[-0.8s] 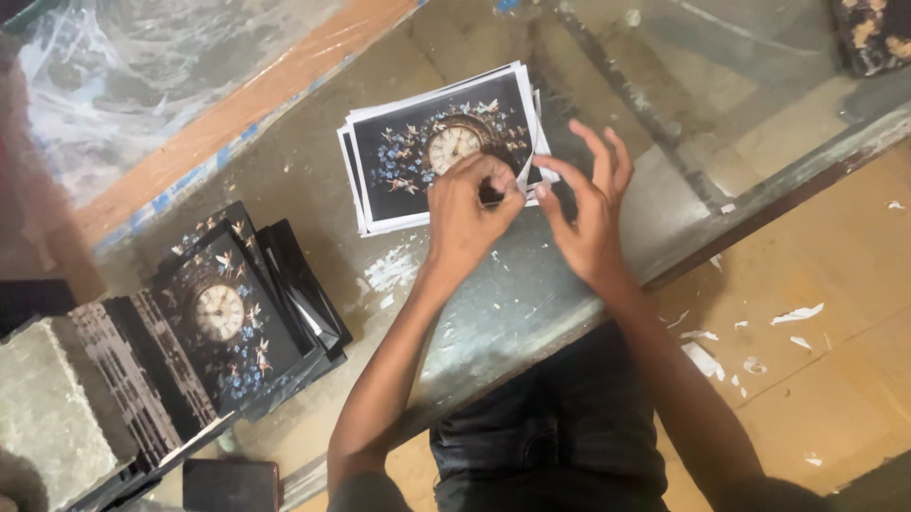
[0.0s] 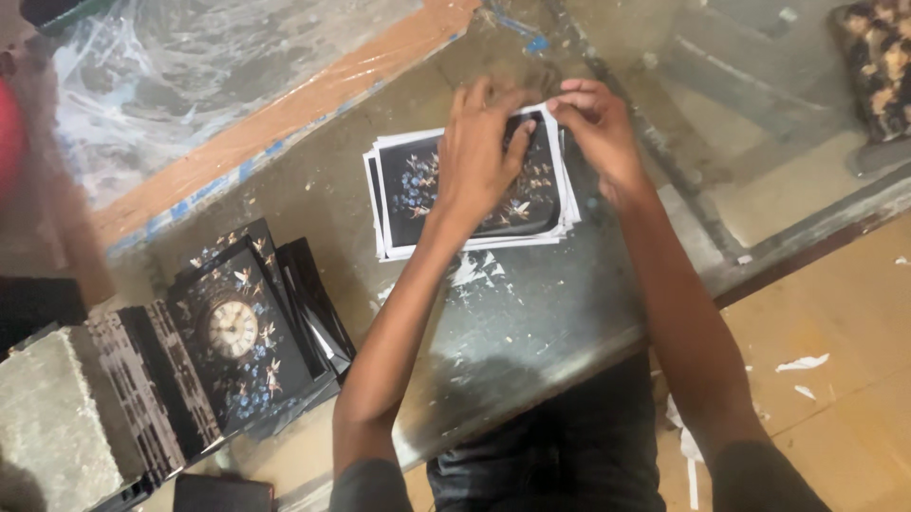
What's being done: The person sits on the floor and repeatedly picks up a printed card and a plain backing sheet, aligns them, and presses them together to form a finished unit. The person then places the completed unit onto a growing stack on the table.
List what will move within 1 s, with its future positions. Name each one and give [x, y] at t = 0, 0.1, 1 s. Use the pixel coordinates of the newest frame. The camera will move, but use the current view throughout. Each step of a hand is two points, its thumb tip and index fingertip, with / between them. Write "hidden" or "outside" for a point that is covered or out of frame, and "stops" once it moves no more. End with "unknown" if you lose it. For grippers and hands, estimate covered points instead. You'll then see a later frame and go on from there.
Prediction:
left hand: [529, 127]/[534, 98] [530, 123]/[538, 83] [523, 132]/[514, 112]

